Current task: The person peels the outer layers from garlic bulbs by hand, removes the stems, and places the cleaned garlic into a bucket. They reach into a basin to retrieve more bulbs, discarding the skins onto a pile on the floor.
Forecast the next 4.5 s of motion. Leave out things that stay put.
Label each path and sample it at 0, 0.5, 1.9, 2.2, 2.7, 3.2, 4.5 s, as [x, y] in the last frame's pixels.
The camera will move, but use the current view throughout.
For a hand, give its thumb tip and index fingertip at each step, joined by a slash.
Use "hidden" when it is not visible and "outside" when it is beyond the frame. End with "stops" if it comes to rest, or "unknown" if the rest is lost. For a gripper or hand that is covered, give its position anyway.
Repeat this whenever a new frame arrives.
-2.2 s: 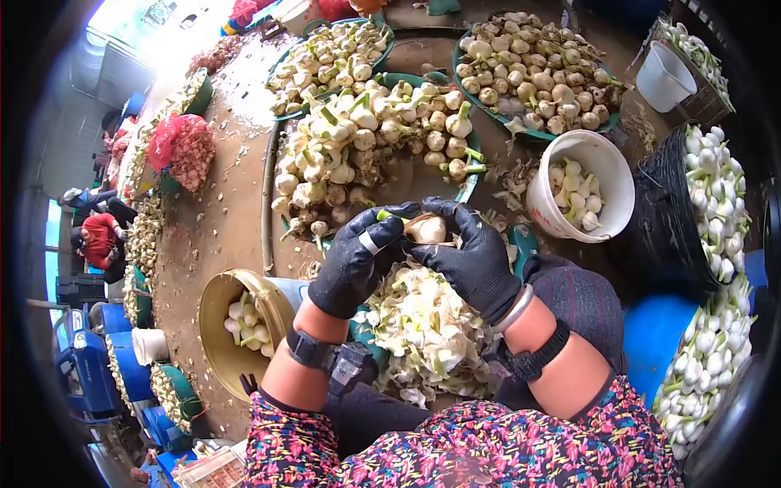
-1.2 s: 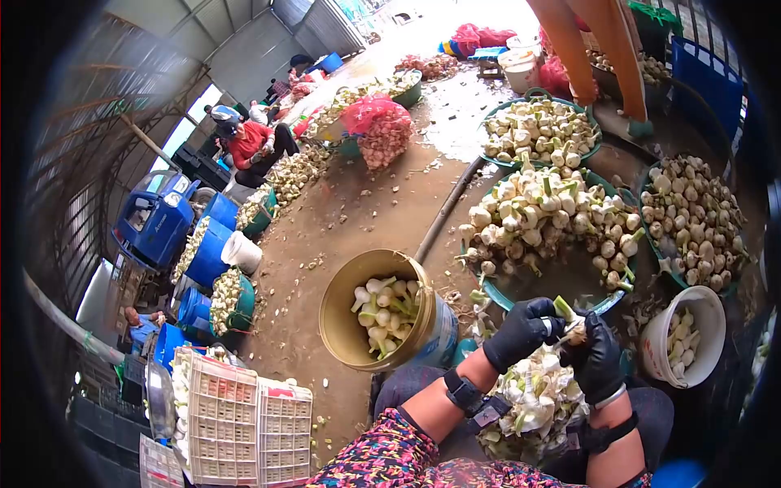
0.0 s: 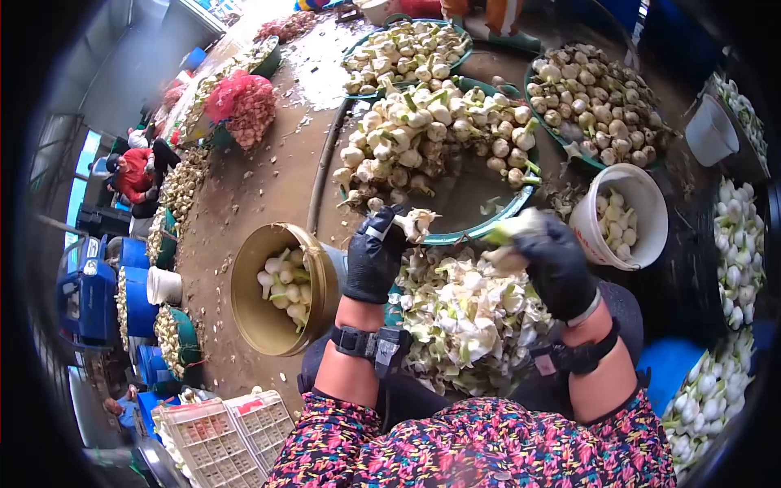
garlic bulb with green stem: [525, 227] [471, 242] [540, 176] hidden hidden hidden hidden
garlic bulb with green stem: hidden hidden hidden hidden [418, 145] [486, 232] [484, 236]
left hand: [403, 231]/[411, 215] [450, 230]/[454, 215] [458, 160]/[474, 152] [419, 200]/[419, 188] [409, 141]/[407, 134] [457, 221]/[463, 211] [459, 236]/[462, 225]
right hand: [518, 232]/[512, 232] [487, 266]/[489, 256] [481, 315]/[475, 300] [486, 293]/[485, 292] [493, 246]/[491, 209] [475, 252]/[486, 206] [474, 254]/[480, 213]

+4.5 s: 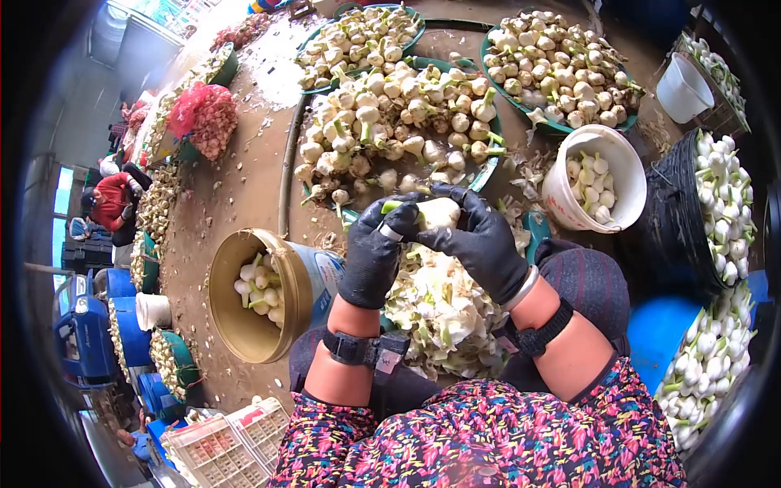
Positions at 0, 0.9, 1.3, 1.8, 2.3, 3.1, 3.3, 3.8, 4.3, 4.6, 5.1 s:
garlic bulb with green stem: [439, 215] [424, 225] [423, 227] [437, 248] [432, 244] [417, 236] [416, 251] [380, 221] [414, 234] [413, 235] [364, 209]
left hand: [412, 217]/[416, 206] [395, 221]/[402, 201] [396, 234]/[405, 217] [408, 251]/[414, 232] [409, 247]/[414, 227] [395, 243]/[399, 212] [399, 251]/[405, 225] [358, 234]/[364, 233] [387, 234]/[386, 218] [401, 237]/[395, 222] [339, 217]/[345, 206]
right hand: [429, 235]/[434, 191] [415, 241]/[419, 199] [419, 254]/[421, 198] [440, 215]/[416, 237] [437, 221]/[420, 223] [414, 234]/[409, 211] [413, 243]/[397, 232] [426, 254]/[412, 238] [423, 241]/[420, 219] [423, 251]/[428, 239] [460, 244]/[462, 236]

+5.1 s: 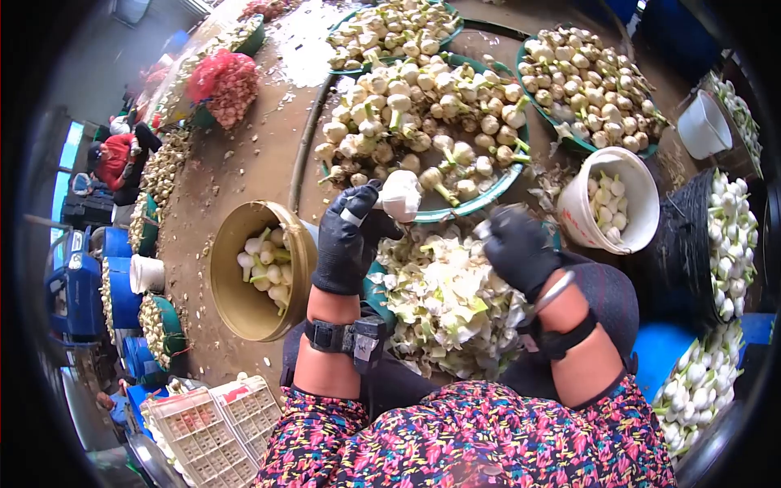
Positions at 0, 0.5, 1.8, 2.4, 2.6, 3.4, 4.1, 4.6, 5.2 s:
garlic bulb with green stem: [400, 195] [430, 222] hidden hidden hidden hidden hidden hidden hidden
garlic bulb with thick green stem: hidden hidden [425, 185] [443, 227] [451, 224] [454, 241] [428, 217] [444, 219] [438, 227]
left hand: [374, 199]/[379, 189] [397, 215]/[398, 208] [407, 191]/[410, 187] [419, 223]/[422, 214] [420, 226]/[428, 216] [414, 230]/[418, 208] [398, 218]/[402, 205] [432, 234]/[428, 212] [414, 223]/[415, 205]
right hand: [487, 243]/[489, 236] [447, 215]/[450, 202] [469, 244]/[471, 200] [438, 255]/[446, 200] [451, 237]/[453, 200] [467, 225]/[439, 229] [453, 295]/[451, 274] [456, 243]/[458, 230] [451, 238]/[449, 200]

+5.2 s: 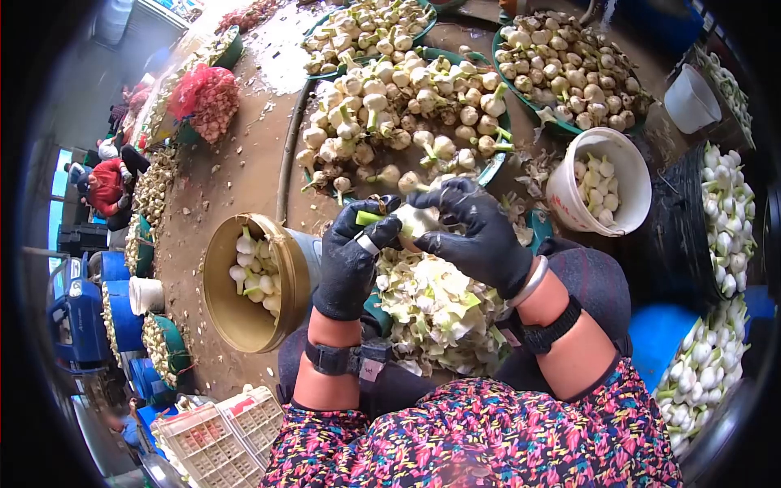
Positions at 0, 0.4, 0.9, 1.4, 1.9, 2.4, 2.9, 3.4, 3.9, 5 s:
garlic bulb with thick green stem: [417, 226] [391, 205] [425, 199] [409, 204] [420, 208] [443, 257] [422, 220] [426, 226] [422, 222] [392, 236]
left hand: [388, 225]/[387, 206] [351, 210]/[366, 197] [426, 237]/[419, 227] [380, 230]/[374, 207] [413, 238]/[405, 224] [404, 272]/[404, 263] [408, 245]/[396, 227] [416, 249]/[413, 233] [410, 241]/[403, 224] [351, 248]/[342, 214]
right hand: [425, 237]/[419, 199] [485, 187]/[482, 186] [442, 206]/[452, 213] [451, 225]/[451, 221] [453, 222]/[450, 204] [474, 196]/[476, 193] [436, 235]/[437, 211] [453, 223]/[455, 214] [447, 241]/[442, 215] [426, 221]/[421, 201]

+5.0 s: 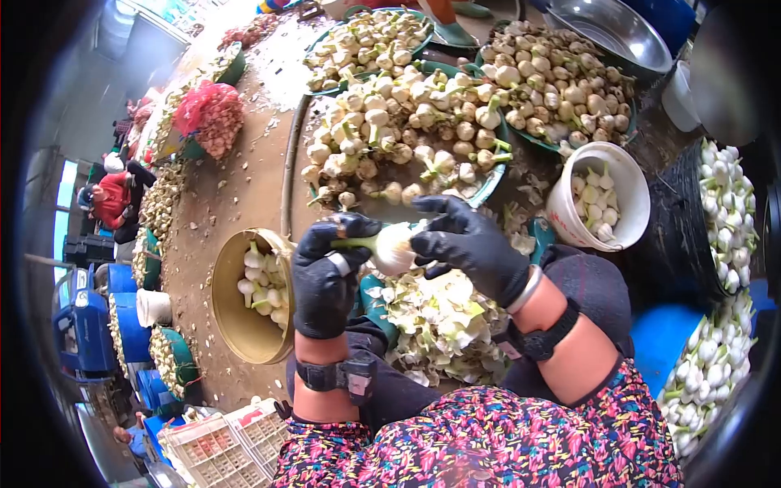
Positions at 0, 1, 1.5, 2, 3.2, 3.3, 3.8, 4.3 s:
garlic bulb with long green stem: hidden hidden [439, 207] [432, 235] [445, 220] [448, 222] [459, 207] [436, 237]
left hand: [354, 261]/[345, 228] [432, 214]/[431, 202] [419, 196]/[422, 201] [404, 239]/[411, 244] [412, 245]/[422, 234] [412, 244]/[421, 231] [399, 228]/[408, 233] [399, 239]/[401, 215]
right hand: [424, 234]/[420, 214] [435, 246]/[436, 233] [420, 254]/[432, 189] [410, 261]/[422, 216] [430, 245]/[456, 195] [433, 242]/[452, 202] [472, 206]/[448, 197] [459, 214]/[442, 196]

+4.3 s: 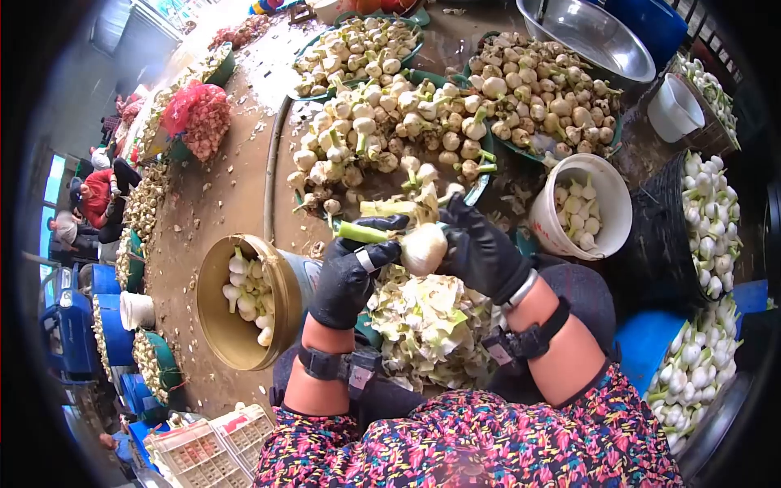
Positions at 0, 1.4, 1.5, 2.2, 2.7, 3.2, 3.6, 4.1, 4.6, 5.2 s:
garlic bulb with thick green stem: hidden hidden hidden [437, 227] [443, 241] [428, 247] [429, 241] [430, 246] [437, 249] [384, 239]
left hand: [387, 249]/[389, 225] [422, 214]/[416, 203] [432, 206]/[426, 193] [412, 228]/[418, 233] [349, 233]/[358, 224] [399, 240]/[405, 235] [397, 242]/[404, 236] [400, 254]/[406, 248] [391, 251]/[396, 235] [359, 238]/[364, 230]
right hand: [447, 226]/[430, 207] [437, 288]/[427, 269] [438, 281]/[431, 269] [423, 248]/[434, 207] [432, 255]/[438, 224] [420, 256]/[421, 226] [424, 258]/[423, 221] [436, 236]/[424, 227] [442, 234]/[427, 233] [410, 289]/[401, 272]

